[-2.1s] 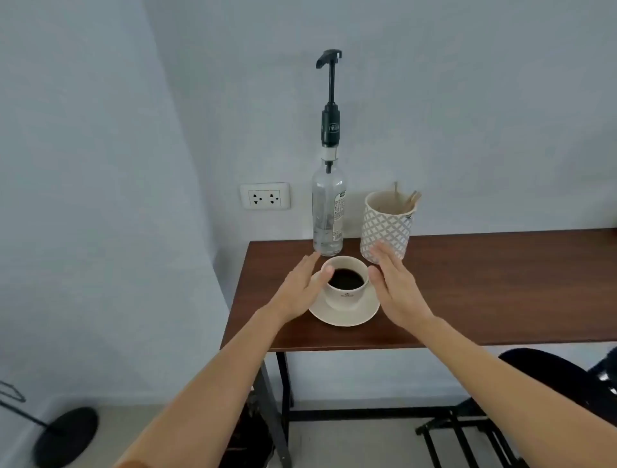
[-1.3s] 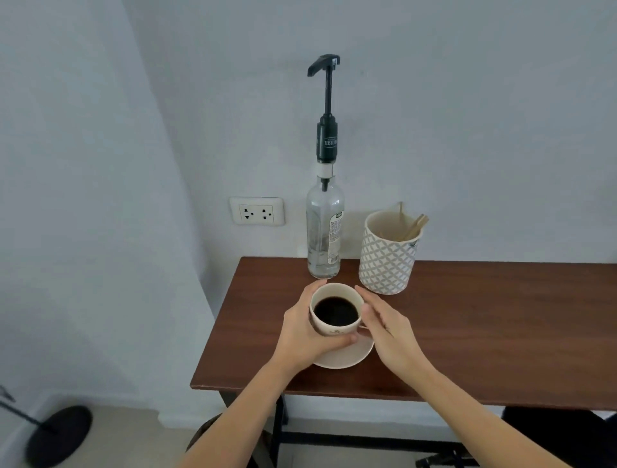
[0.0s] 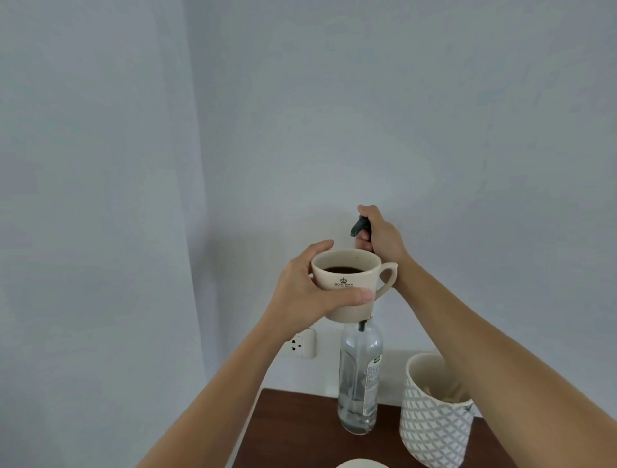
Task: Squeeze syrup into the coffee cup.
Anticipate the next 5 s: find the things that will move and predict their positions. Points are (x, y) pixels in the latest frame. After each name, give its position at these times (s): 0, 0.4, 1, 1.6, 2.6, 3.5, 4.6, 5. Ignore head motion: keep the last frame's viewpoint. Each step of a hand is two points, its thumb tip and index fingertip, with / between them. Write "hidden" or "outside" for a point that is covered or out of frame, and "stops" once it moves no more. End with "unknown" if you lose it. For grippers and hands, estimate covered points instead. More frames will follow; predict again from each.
right hand: (358, 209)/(364, 237) (366, 204)/(350, 212) (372, 209)/(358, 222) (372, 213)/(360, 225) (373, 209)/(359, 222) (373, 213)/(360, 224) stops

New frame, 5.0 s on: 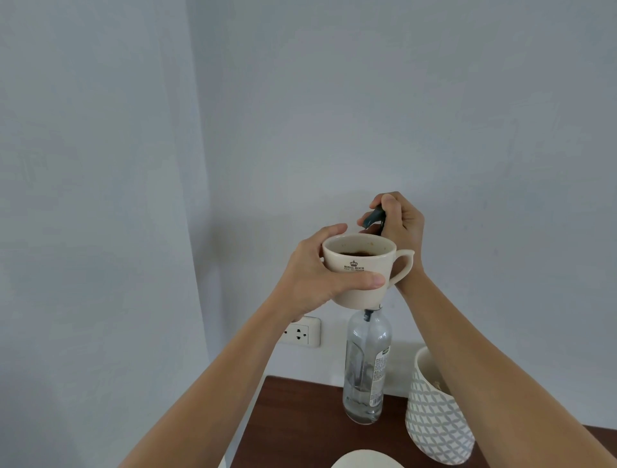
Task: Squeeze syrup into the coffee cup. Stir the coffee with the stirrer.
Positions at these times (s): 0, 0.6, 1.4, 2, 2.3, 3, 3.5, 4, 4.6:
white coffee cup: (360, 269) (360, 267) (360, 267) (359, 267) (360, 268) (361, 269) (359, 271) (365, 372) outside
left hand: (381, 284)/(350, 226) (380, 283)/(350, 226) (381, 281)/(351, 223) (381, 284)/(351, 224) (377, 282)/(349, 226) (384, 286)/(354, 226) (385, 291)/(352, 226) (392, 419)/(356, 320) outside/(368, 437)
right hand: (386, 200)/(372, 212) (388, 196)/(372, 210) (388, 197)/(373, 210) (387, 200)/(372, 211) (388, 201)/(373, 214) (388, 195)/(371, 211) (448, 208)/(415, 217) (414, 347)/(385, 341) outside/(394, 456)

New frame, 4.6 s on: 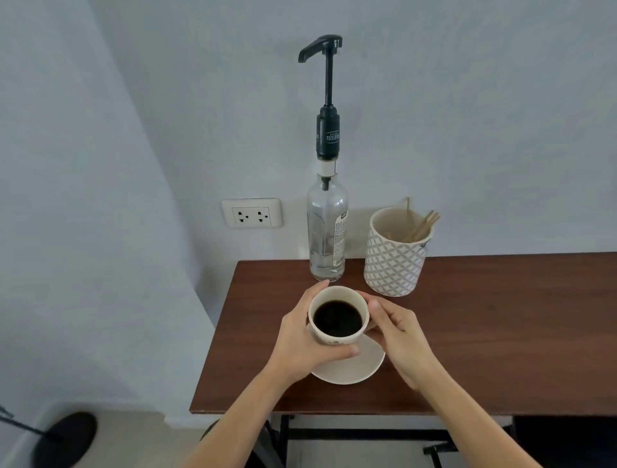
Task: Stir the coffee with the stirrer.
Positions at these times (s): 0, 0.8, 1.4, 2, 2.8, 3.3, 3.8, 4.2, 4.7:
wooden stirrer: hidden hidden (421, 226) (363, 298) (357, 299) (356, 297) (373, 287) (375, 287) (379, 301)
left hand: (357, 352)/(330, 285) (368, 366)/(318, 282) (362, 351)/(322, 284) (360, 346)/(328, 285) (357, 342)/(325, 283) (354, 339)/(325, 283) stops
right hand: (371, 301)/(352, 293) (447, 240)/(444, 242) (439, 203)/(439, 214) (370, 265)/(374, 276) (348, 294)/(349, 309) (344, 298)/(345, 305) (363, 282)/(372, 299) (365, 282)/(379, 303) (369, 295)/(376, 313)

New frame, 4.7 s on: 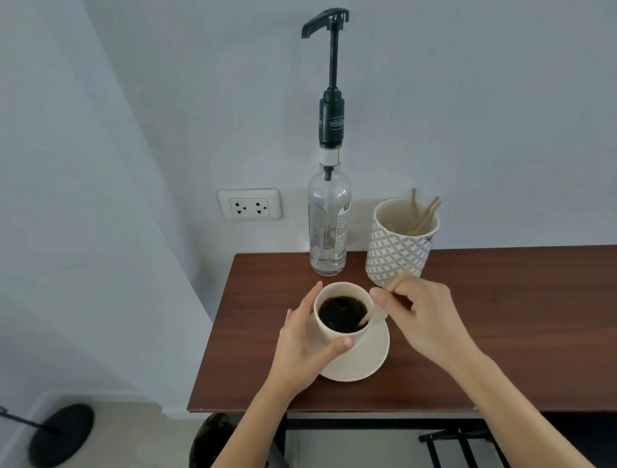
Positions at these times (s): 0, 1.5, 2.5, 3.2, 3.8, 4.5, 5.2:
wooden stirrer: (384, 296) (362, 299) (385, 288) (379, 280) (372, 284) (380, 284) (381, 285)
right hand: (373, 291)/(381, 309) (350, 298)/(352, 310) (373, 282)/(386, 303) (370, 273)/(382, 293) (363, 276)/(368, 299) (369, 277)/(385, 299) (372, 274)/(388, 299)

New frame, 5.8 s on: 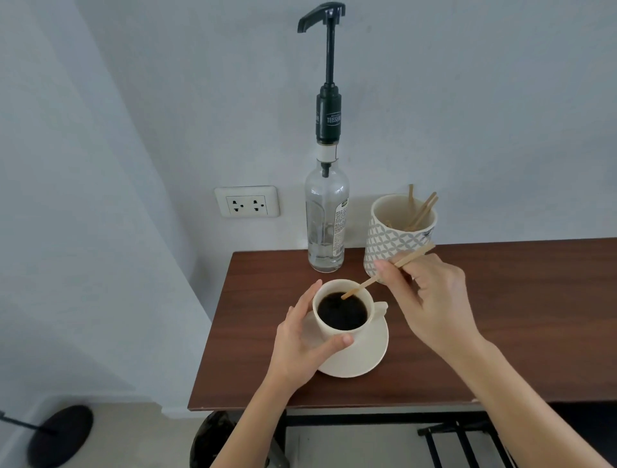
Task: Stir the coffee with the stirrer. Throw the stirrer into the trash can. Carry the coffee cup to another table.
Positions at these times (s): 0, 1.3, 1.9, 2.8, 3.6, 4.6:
white coffee cup: (343, 310) (347, 309) (347, 309) (347, 309) (347, 309) (353, 354)
white saucer: (348, 341) (348, 341) (348, 341) (348, 341) (348, 341) (349, 375)
wooden stirrer: (389, 271) (378, 263) (153, 352) hidden hidden hidden
left hand: (357, 336)/(326, 280) (190, 287)/(193, 271) (145, 314)/(132, 282) (150, 311)/(137, 283) (280, 311)/(288, 281) (321, 382)/(323, 345)
right hand: (383, 261)/(391, 285) (387, 246)/(374, 273) (150, 346)/(145, 364) (176, 417)/(186, 409) (364, 354)/(364, 344) (370, 406)/(380, 381)

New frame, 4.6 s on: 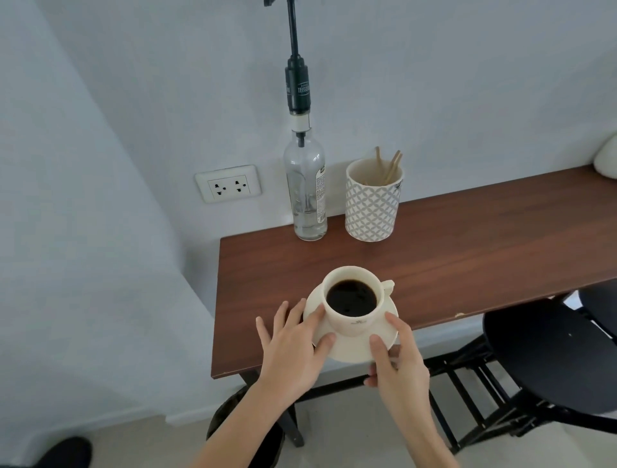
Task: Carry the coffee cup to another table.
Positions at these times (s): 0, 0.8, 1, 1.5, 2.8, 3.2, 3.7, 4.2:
white coffee cup: (353, 299) (326, 359) (282, 396) outside hidden hidden hidden hidden
white saucer: (351, 322) (331, 381) (296, 412) outside hidden hidden hidden hidden
left hand: (330, 328)/(325, 299) (322, 419)/(302, 371) outside/(261, 414) outside unknown
right hand: (375, 337)/(379, 315) (361, 402)/(357, 356) (323, 432)/(313, 391) unknown

